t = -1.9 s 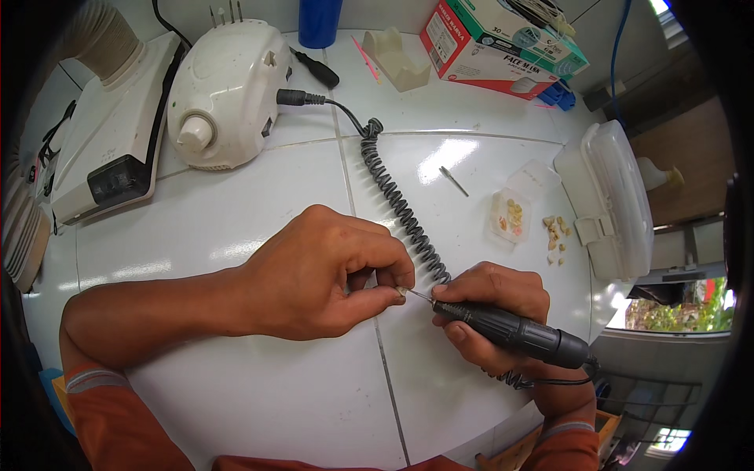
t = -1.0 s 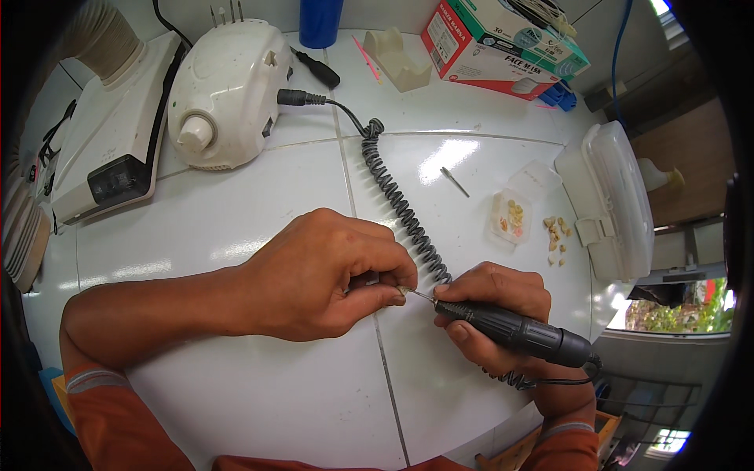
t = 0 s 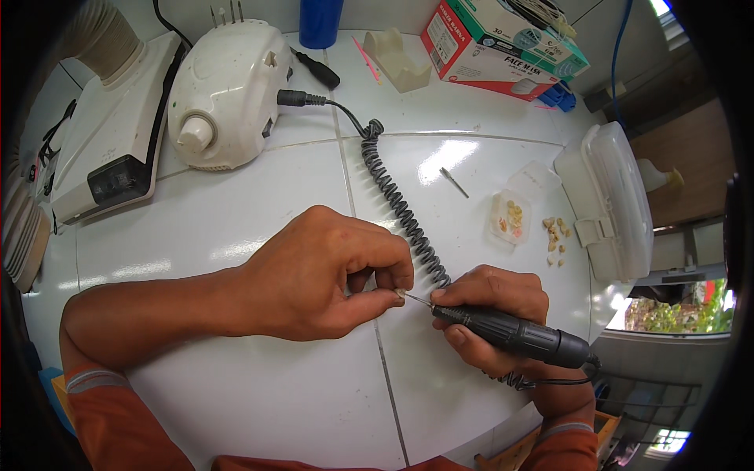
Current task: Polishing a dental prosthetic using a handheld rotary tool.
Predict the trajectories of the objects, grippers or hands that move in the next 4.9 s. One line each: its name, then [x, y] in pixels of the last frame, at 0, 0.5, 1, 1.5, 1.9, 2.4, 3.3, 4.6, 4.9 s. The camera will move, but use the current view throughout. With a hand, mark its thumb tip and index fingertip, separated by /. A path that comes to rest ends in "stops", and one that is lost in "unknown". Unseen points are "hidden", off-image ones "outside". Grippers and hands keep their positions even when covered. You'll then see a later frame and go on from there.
black rotary handpiece with coiled cord: [512, 333] [513, 333] [515, 335] [510, 334] [508, 338] stops

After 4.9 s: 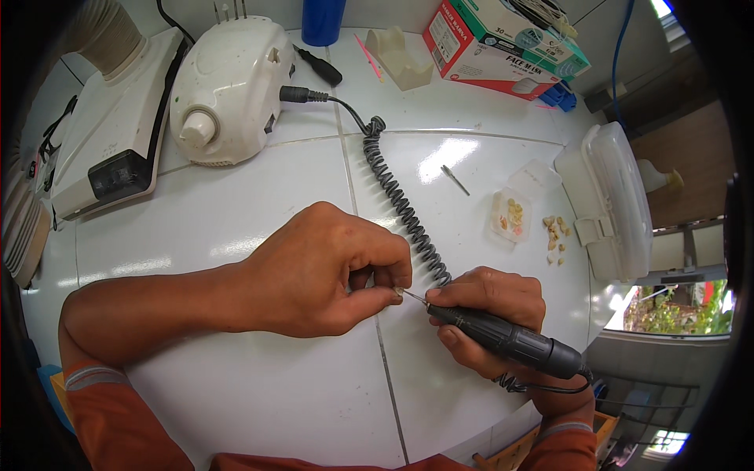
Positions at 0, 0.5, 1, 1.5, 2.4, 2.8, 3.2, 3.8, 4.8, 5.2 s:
black rotary handpiece with coiled cord: [507, 338] [508, 337] [507, 337] [509, 336] [513, 335] [537, 278] [536, 278] [535, 296] [529, 322] [528, 321]
small tooth-colored dental prosthetic: [398, 291] [400, 290] [400, 291] [399, 291] [400, 289] [386, 240] [387, 250] [387, 265] [406, 292] [405, 295]
left hand: [391, 302]/[392, 287] [392, 302]/[392, 287] [392, 302]/[393, 288] [392, 303]/[392, 288] [392, 299]/[397, 285] [361, 247]/[399, 235] [314, 229]/[384, 215] [374, 276]/[393, 257] [396, 301]/[395, 288] [398, 305]/[398, 294]
right hand: [441, 327]/[432, 294] [442, 327]/[434, 294] [442, 328]/[433, 295] [444, 329]/[433, 296] [451, 328]/[442, 292] [494, 276]/[466, 246] [487, 277]/[461, 251] [484, 301]/[461, 264] [472, 321]/[455, 295] [470, 323]/[458, 301]

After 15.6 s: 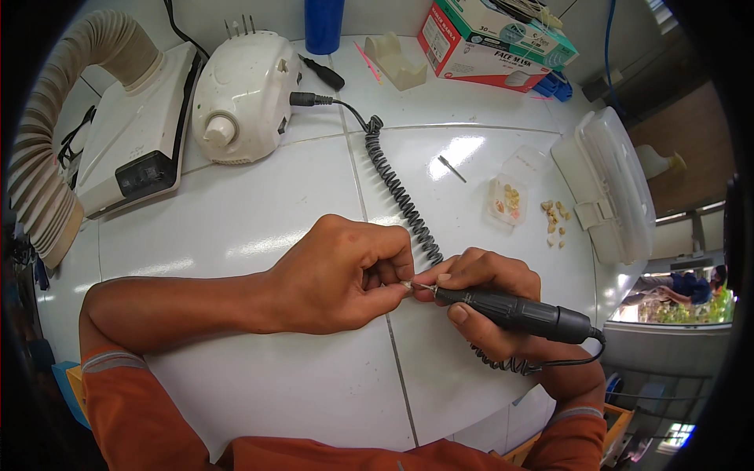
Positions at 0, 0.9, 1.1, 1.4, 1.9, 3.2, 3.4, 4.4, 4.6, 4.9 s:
black rotary handpiece with coiled cord: [515, 312] [514, 317] [521, 310] [539, 266] [533, 261] [519, 296] [519, 290] [520, 290] [521, 294] [519, 302]
small tooth-colored dental prosthetic: [405, 284] [404, 288] [407, 279] [390, 241] hidden [403, 270] stops
left hand: [400, 290]/[399, 280] [400, 291]/[400, 282] [399, 286]/[402, 275] [367, 246]/[393, 230] [334, 227]/[380, 216] [391, 278]/[389, 263] [391, 279]/[390, 265] [398, 280]/[398, 268] [393, 281]/[396, 269] [395, 282]/[404, 272]
right hand: [449, 307]/[445, 290] [448, 312]/[442, 292] [464, 305]/[454, 279] [489, 260]/[472, 233] [483, 257]/[470, 230] [463, 298]/[450, 273] [461, 293]/[450, 271] [464, 290]/[448, 271] [465, 293]/[449, 271] [462, 302]/[448, 277]

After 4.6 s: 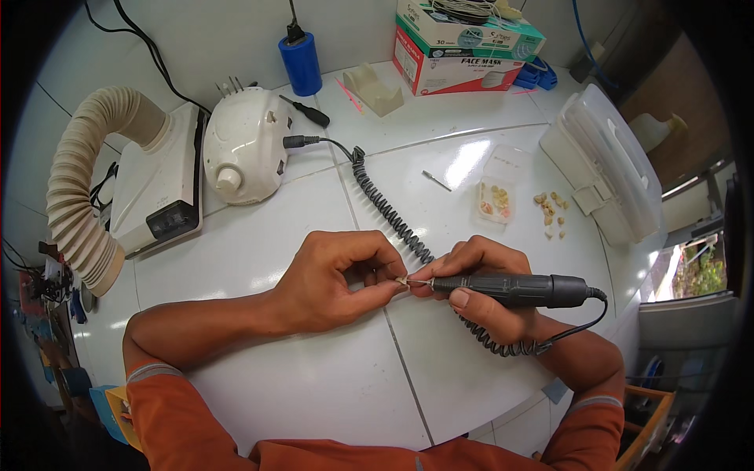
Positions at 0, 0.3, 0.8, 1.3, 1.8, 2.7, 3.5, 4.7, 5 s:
black rotary handpiece with coiled cord: [511, 290] [509, 297] [508, 300] [509, 301] [506, 306] [505, 317] [503, 317] [505, 309] [505, 309]
right hand: [455, 294]/[441, 276] [453, 302]/[439, 281] [449, 303]/[440, 285] [450, 307]/[441, 288] [447, 310]/[434, 288] [442, 318]/[433, 294] [441, 320]/[431, 293] [443, 313]/[431, 290] [442, 312]/[431, 290]

